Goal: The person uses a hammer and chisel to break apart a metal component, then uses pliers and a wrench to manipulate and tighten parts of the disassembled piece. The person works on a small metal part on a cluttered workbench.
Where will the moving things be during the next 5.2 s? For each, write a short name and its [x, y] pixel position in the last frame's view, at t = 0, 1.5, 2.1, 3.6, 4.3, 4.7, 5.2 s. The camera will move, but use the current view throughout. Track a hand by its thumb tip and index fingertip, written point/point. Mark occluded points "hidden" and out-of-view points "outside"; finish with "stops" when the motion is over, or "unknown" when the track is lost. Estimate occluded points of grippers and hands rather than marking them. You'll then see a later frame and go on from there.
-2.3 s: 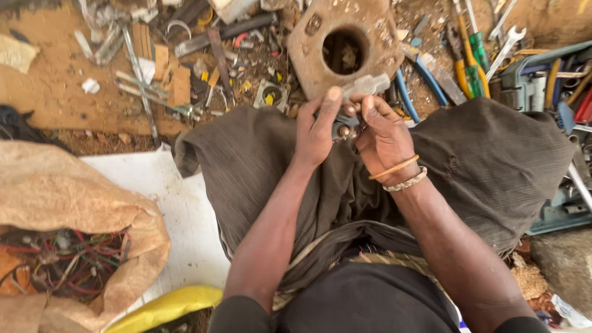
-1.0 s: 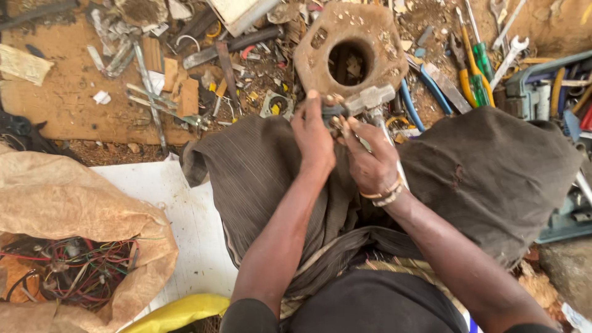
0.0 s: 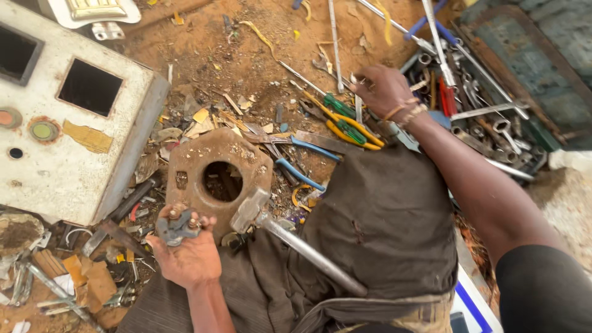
small dark metal part with bolts: [178, 227] [214, 218] [211, 230] [210, 205] [210, 197] [217, 192] [214, 194]
T-handle socket wrench with black grip: [335, 46] [336, 218] [301, 201] [299, 191] [291, 166] [264, 169] [278, 134]
left hand: [146, 241]/[167, 208] [185, 209]/[211, 206] [183, 219]/[209, 213] [192, 202]/[206, 184] [191, 191]/[188, 199] [202, 187]/[198, 186] [199, 187]/[197, 187]
right hand: [359, 83]/[360, 75] [420, 181]/[402, 202] [357, 177]/[347, 175] [330, 162]/[335, 178] [306, 160]/[330, 143] [276, 156]/[294, 146] [296, 119]/[319, 118]

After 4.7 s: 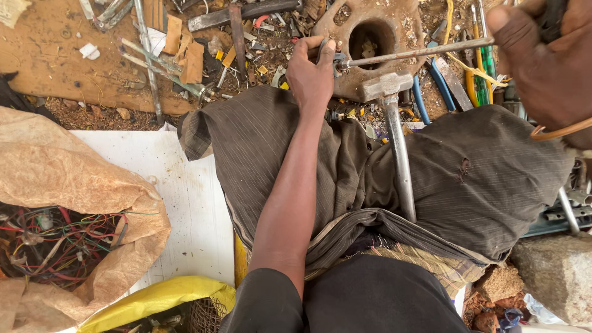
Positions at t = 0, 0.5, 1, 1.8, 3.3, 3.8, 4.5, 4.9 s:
small dark metal part with bolts: [337, 61] [337, 59] [338, 64] [345, 70] [344, 74] [348, 70] [351, 72] [350, 77]
T-handle socket wrench with black grip: [453, 47] [455, 36] [439, 25] [445, 34] [447, 20] [477, 26] [480, 43] [473, 62]
left hand: [330, 44]/[324, 43] [333, 41]/[327, 42] [326, 41]/[321, 48] [331, 47]/[324, 59] [329, 47]/[322, 58] [332, 47]/[325, 56] [337, 55]/[332, 60] [339, 63]/[333, 66]
right hand: [509, 29]/[514, 37] [508, 23]/[515, 41] [505, 15]/[512, 29] [493, 20]/[496, 27] [484, 10]/[496, 9] outside/[533, 4] [534, 24]/[547, 30] [526, 52]/[534, 57]

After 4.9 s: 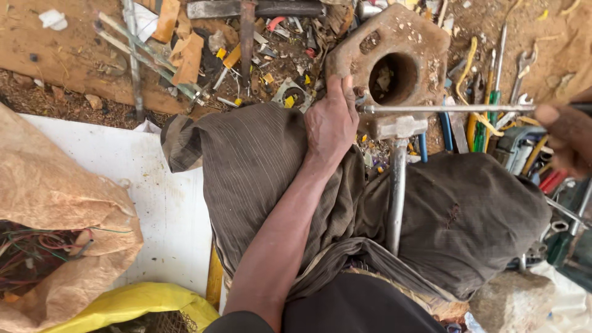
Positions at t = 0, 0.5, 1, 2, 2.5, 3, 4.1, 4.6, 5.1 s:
small dark metal part with bolts: [360, 102] [366, 101] [354, 95] [368, 89] [369, 90] [370, 91] [365, 88] [374, 98] [366, 89]
T-handle socket wrench with black grip: [481, 108] [481, 112] [474, 136] [504, 69] [492, 51] [490, 62] [531, 155] [533, 236] [520, 134]
left hand: [352, 86]/[343, 86] [358, 80]/[350, 87] [341, 78]/[337, 82] [364, 71]/[354, 81] [362, 76]/[350, 71] [360, 79]/[348, 73] [363, 71]/[349, 68] [377, 70]/[367, 69] [365, 61]/[353, 82]
right hand: [536, 116]/[538, 118] [532, 131]/[535, 127] [520, 146]/[521, 138] [558, 68]/[558, 67] [546, 43]/[552, 46] [547, 54]/[554, 64] [561, 159]/[532, 174] [563, 195]/[538, 206] [570, 172]/[544, 177]

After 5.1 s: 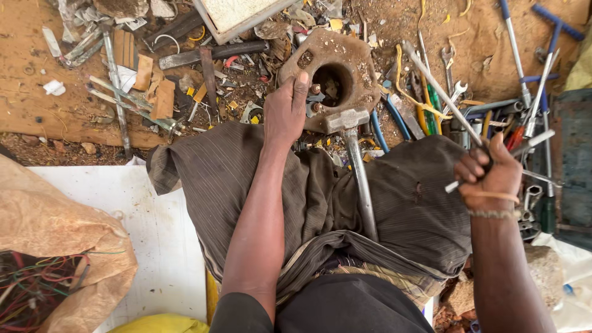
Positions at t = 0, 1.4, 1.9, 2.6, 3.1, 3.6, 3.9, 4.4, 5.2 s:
small dark metal part with bolts: [314, 98] hidden [289, 104] [284, 105] [270, 103] [269, 103] [269, 105] [275, 106] [284, 104]
silver ring spanner: hidden hidden hidden [491, 200] [491, 200] [491, 200] [491, 200] [487, 199] [584, 213]
left hand: [304, 75]/[303, 97] [269, 77]/[264, 80] [281, 89]/[275, 91] [279, 88]/[271, 93] [266, 86]/[259, 94] [266, 90]/[255, 95] [265, 93]/[257, 97] [271, 93]/[265, 95] [277, 84]/[281, 92]
right hand: [505, 132]/[487, 142] outside unknown

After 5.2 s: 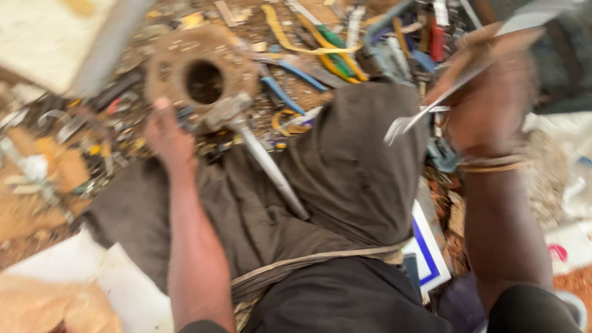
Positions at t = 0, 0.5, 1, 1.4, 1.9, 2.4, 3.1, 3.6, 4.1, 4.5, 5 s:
small dark metal part with bolts: [185, 117] [208, 115] [209, 114] [214, 110] [215, 102] [197, 106] [221, 119] [207, 98] [206, 100] [198, 103] [191, 102]
silver ring spanner: [444, 97] [195, 139] [186, 149] [189, 152] [188, 142] [170, 146] [225, 129] [163, 110] [179, 161] [173, 162] [189, 141]
left hand: [164, 103]/[178, 107] [182, 100]/[202, 109] [184, 101]/[208, 113] [191, 97]/[213, 111] [194, 89]/[216, 91] [174, 100]/[198, 95] [207, 104]/[227, 105] [205, 94]/[218, 90] [205, 98]/[214, 85] [197, 104]/[211, 88] [189, 101]/[203, 93]
right hand: [490, 60]/[457, 58] [236, 127]/[238, 121] [237, 127]/[235, 136] [238, 122]/[238, 135] [231, 118]/[230, 131] [217, 124]/[220, 140] [259, 116]/[277, 109] [237, 93]/[251, 94] [238, 128]/[236, 142] [236, 130]/[232, 144] [245, 120]/[258, 133]

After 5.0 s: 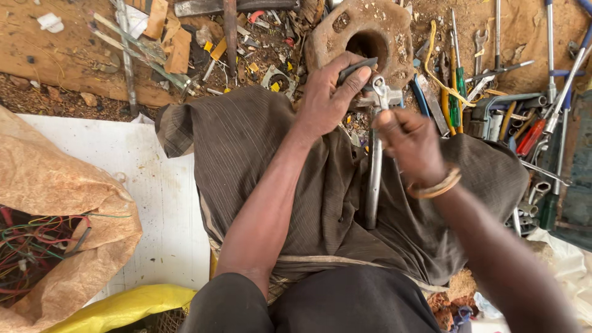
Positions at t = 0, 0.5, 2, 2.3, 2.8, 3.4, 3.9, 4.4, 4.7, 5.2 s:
small dark metal part with bolts: [359, 72] [363, 68] [362, 67] [341, 66] [367, 88] [365, 83] [366, 82] [361, 82] [365, 83] [367, 83]
silver ring spanner: [388, 118] [436, 49] [408, 81] [375, 98] [389, 87] [386, 91] [397, 93] [385, 95] [388, 101] [390, 100]
left hand: [365, 72]/[371, 71] [365, 76]/[367, 72] [362, 71]/[356, 59] [353, 60]/[351, 59] [383, 84]/[379, 74] [377, 79]/[377, 66] stops
right hand: [384, 117]/[382, 134] [413, 84]/[413, 80] [408, 103]/[415, 83] [380, 110]/[381, 95] [382, 89]/[377, 97] [377, 85]/[370, 90] [382, 87]/[378, 83] [375, 86]/[371, 85] [381, 85]/[378, 84] [381, 86]/[382, 84]

